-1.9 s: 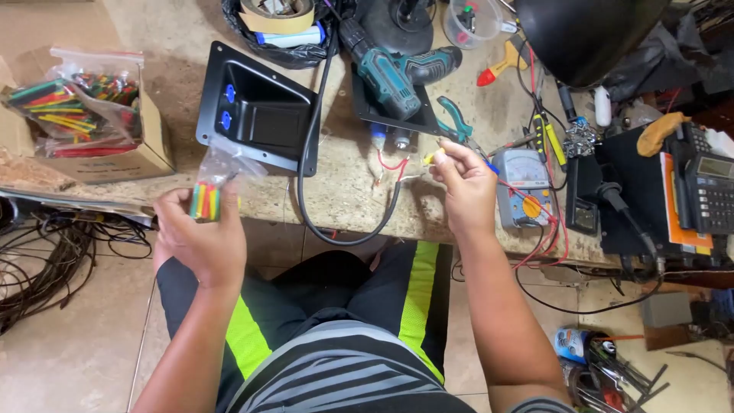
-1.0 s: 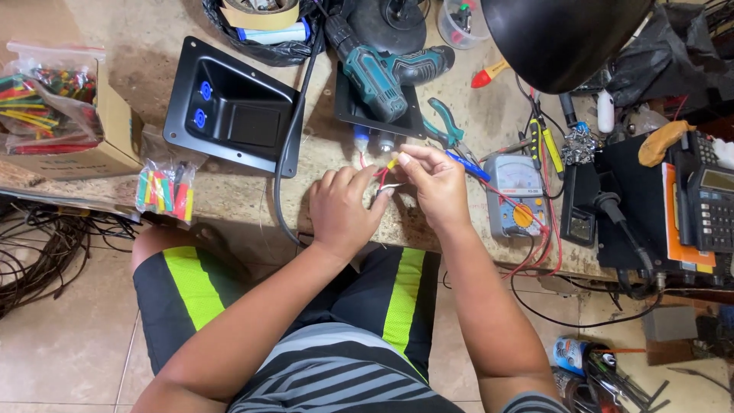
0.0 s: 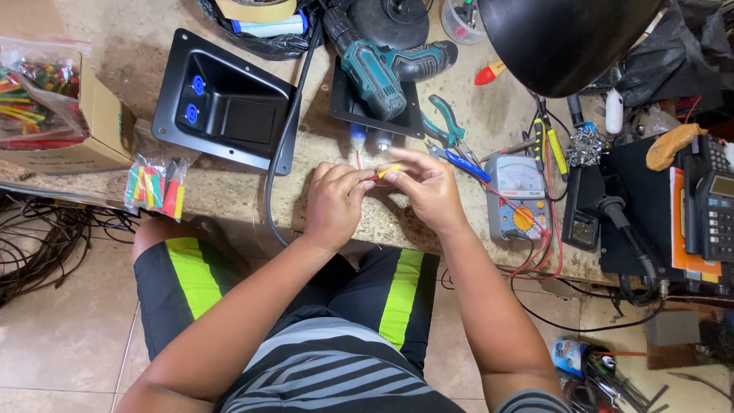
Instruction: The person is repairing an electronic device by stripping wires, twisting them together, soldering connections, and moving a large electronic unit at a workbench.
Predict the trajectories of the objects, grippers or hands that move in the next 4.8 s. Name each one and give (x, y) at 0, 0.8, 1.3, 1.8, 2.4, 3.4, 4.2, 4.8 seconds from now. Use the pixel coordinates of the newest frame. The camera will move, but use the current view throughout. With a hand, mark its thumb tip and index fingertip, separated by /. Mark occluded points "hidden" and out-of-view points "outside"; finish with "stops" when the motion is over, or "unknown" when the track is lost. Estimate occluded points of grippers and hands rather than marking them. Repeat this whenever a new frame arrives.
yellow heat-shrink tube: (389, 171) hidden hidden hidden (373, 179) hidden (374, 168) (371, 169)
thick black cable with red and white wires: (270, 181) (272, 182) (273, 182) (273, 185) (274, 182) (262, 173) (261, 172) (249, 170)
left hand: (373, 183)/(373, 176) (370, 181)/(371, 179) (370, 183)/(375, 177) (368, 182)/(372, 180) (368, 199)/(363, 164) (361, 187)/(353, 166) (356, 176)/(345, 160) (356, 181)/(344, 176)
right hand: (385, 173)/(389, 149) (377, 178)/(380, 174) (379, 179)/(376, 177) (388, 178)/(386, 178) (381, 181)/(380, 176) (374, 179)/(373, 171) (376, 163)/(380, 156) (376, 169)/(376, 168)

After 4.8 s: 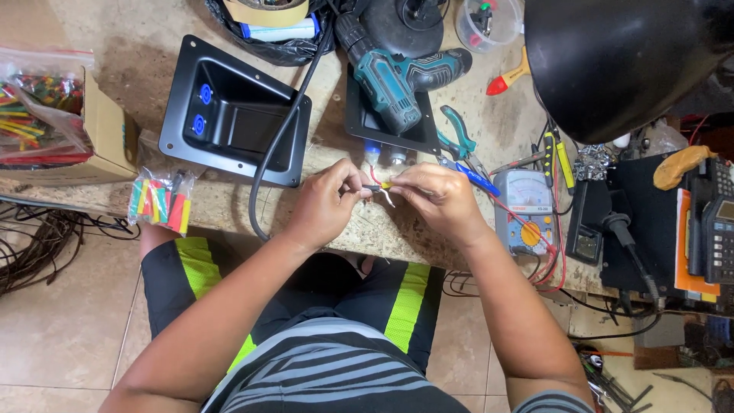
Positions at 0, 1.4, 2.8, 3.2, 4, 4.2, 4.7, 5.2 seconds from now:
thick black cable with red and white wires: (257, 180) (260, 172) (274, 173) (275, 176) (273, 176) (269, 177) (255, 176) (255, 176)
left hand: (367, 194)/(356, 190) (383, 186)/(385, 181) (388, 184)/(395, 175) (397, 187)/(394, 178) (397, 186)/(398, 180) (393, 184)/(390, 177) (377, 197)/(384, 177) (378, 192)/(382, 180)
right hand: (390, 185)/(390, 184) (379, 189)/(377, 190) (404, 175)/(405, 167) (404, 175)/(400, 177) (406, 178)/(405, 179) (409, 172)/(405, 175) (408, 188)/(402, 177) (398, 187)/(394, 186)

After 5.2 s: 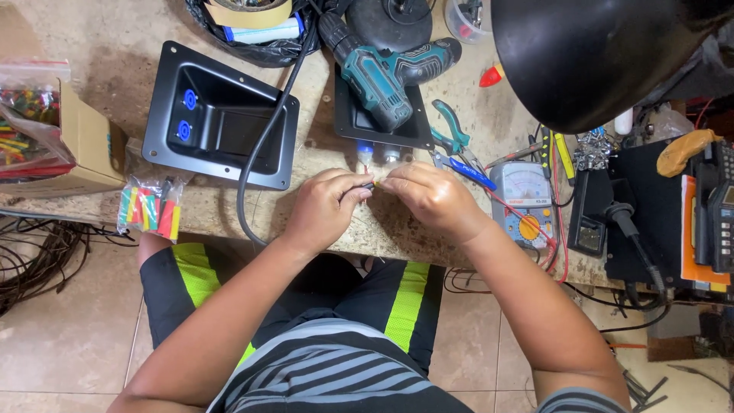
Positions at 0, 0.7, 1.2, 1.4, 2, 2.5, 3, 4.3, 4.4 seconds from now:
yellow heat-shrink tube: (376, 185) (384, 181) (385, 175) (383, 173) (385, 178) (371, 170) (375, 169) (377, 180) (374, 180)
left hand: (369, 190)/(373, 178) (369, 191)/(379, 179) (383, 182)/(383, 179) (380, 178)/(380, 174) (380, 180)/(383, 174) (362, 172)/(369, 167) (366, 172)/(372, 168) (371, 188)/(370, 177) (369, 192)/(369, 176)
right hand: (388, 184)/(384, 183) (404, 179)/(396, 172) (395, 170)/(389, 172) (404, 174)/(396, 176) (392, 182)/(389, 175) (380, 184)/(376, 168) (381, 175)/(381, 160) (602, 252)/(607, 245) (599, 255)/(615, 250)

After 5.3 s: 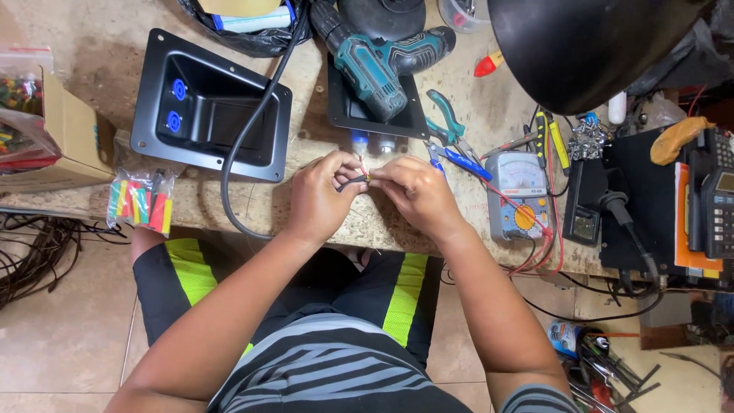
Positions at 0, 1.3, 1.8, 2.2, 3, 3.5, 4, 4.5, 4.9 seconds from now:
yellow heat-shrink tube: (368, 177) (375, 179) (423, 181) (393, 240) (378, 226) (357, 219) (340, 206) (342, 216) (342, 220)
yellow-handled wire stripper pliers: (549, 138) (549, 138) (549, 138) (549, 138) (553, 134) (626, 149) (362, 254) (357, 252) (354, 258)
left hand: (367, 188)/(361, 168) (365, 188)/(362, 176) (373, 187)/(364, 168) (392, 244)/(398, 238) (373, 234)/(373, 229) (348, 234)/(350, 224) (327, 219)/(332, 212) (327, 228)/(332, 215) (324, 236)/(316, 211)
right hand: (373, 179)/(371, 176) (376, 182)/(375, 180) (429, 187)/(428, 175) (397, 245)/(405, 227) (539, 143)/(558, 147) (620, 169)/(623, 153) (365, 296)/(349, 262) (357, 298)/(364, 289) (354, 301)/(359, 293)

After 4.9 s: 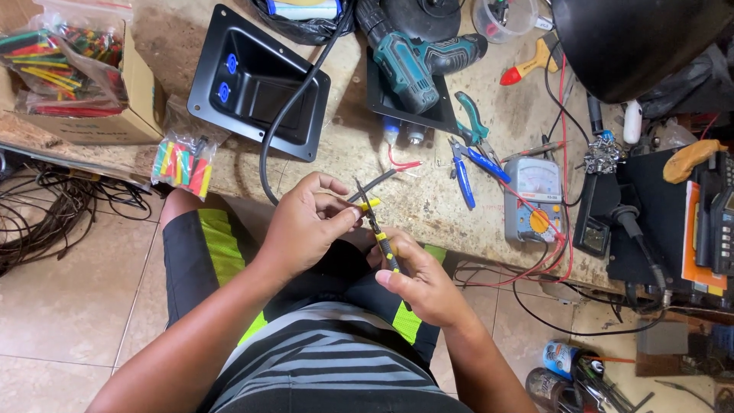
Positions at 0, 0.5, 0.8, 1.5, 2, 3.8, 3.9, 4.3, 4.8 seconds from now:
yellow heat-shrink tube: (368, 204) (370, 205) (369, 213) (373, 197) (375, 183) (342, 151) stops
thick black cable with red and white wires: (266, 143) (266, 143) (266, 143) (266, 143) (266, 143) (284, 137) (284, 140) (286, 142) (271, 146)
yellow-handled wire stripper pliers: (381, 237) (380, 239) (381, 249) (394, 230) (450, 245) hidden hidden (464, 184) (464, 184)
left hand: (353, 215)/(346, 191) (356, 215)/(360, 182) (358, 228)/(376, 205) (370, 207)/(373, 195) (373, 196)/(374, 181) (414, 157)/(424, 146) (418, 154)/(425, 152) (413, 145)/(421, 140) (408, 162)/(412, 155)
right hand: (377, 278)/(381, 273) (377, 272)/(385, 273) (391, 287)/(395, 287) (412, 269)/(406, 273) (455, 276)/(459, 280) unknown

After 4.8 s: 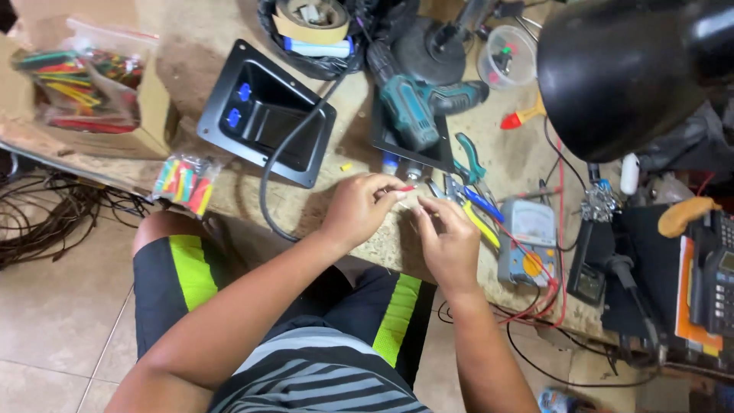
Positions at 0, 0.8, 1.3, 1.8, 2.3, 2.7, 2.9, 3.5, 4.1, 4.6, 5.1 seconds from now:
black recessed plate with two blue sockets: (267, 115) (267, 115) (267, 115) (267, 115) (267, 115) (267, 115) (267, 115) (272, 117) (294, 80) (286, 80) (286, 80)
thin silver solder wire: hidden hidden hidden (305, 286) (307, 298) (304, 292) (304, 292) (304, 292) (304, 292) (311, 286) (293, 259)
left hand: (401, 194)/(406, 187) (393, 203)/(398, 185) (272, 248)/(276, 245) (313, 316)/(303, 327) (329, 235)/(331, 235) (334, 225)/(331, 227) (273, 174)/(275, 166) (226, 127)/(221, 85) (284, 82)/(278, 61) (318, 188)/(319, 187) (328, 290)/(336, 289)
right hand: (417, 208)/(418, 199) (428, 205)/(429, 192) (344, 331)/(342, 326) (298, 262)/(297, 249) (318, 270)/(315, 263) (353, 216)/(357, 215) (356, 215)/(358, 214) (315, 149)/(316, 140) (405, 296)/(405, 288) (430, 248)/(431, 236) (374, 229)/(358, 220)

